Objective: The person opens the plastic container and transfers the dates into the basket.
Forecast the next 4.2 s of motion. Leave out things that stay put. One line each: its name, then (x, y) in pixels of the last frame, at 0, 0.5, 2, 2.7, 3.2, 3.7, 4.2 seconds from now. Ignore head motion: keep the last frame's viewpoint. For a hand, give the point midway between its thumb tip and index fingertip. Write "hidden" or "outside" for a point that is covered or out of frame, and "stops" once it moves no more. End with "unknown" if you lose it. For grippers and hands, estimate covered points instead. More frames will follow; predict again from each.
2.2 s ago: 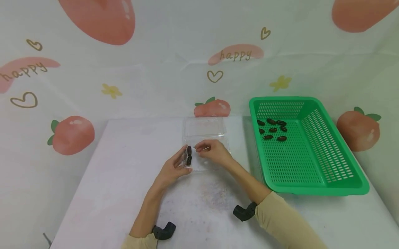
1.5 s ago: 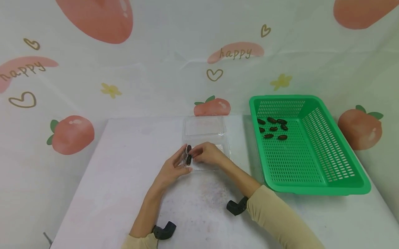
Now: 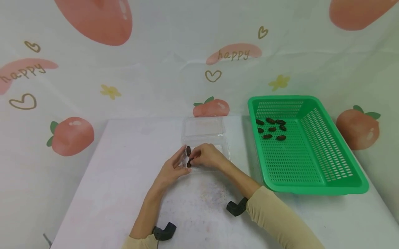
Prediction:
dark brown date: (190, 163) (200, 154) (267, 136) (274, 136) (266, 142) stops
right hand: (188, 163) (199, 154) (269, 136) (273, 136) (268, 141) stops

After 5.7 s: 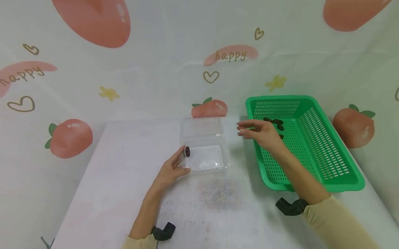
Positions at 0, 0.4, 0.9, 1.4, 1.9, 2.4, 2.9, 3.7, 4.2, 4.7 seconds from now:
dark brown date: (188, 151) (188, 151) (188, 151) (188, 151) (188, 151) (188, 153) (189, 155) (199, 149) (213, 142) (237, 135)
right hand: (238, 128) (219, 134) (197, 143) (192, 146) (189, 152) (186, 154) (187, 155) (197, 148) (212, 141) (238, 136)

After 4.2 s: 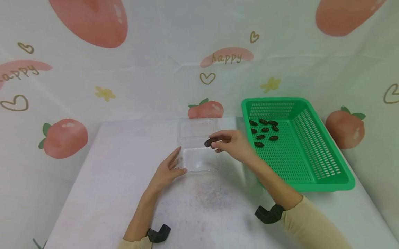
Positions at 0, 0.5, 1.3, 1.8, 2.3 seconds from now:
dark brown date: (209, 142) (233, 135) (262, 135) (269, 137) (267, 142)
right hand: (208, 142) (234, 136) (265, 136) (271, 137) (271, 142)

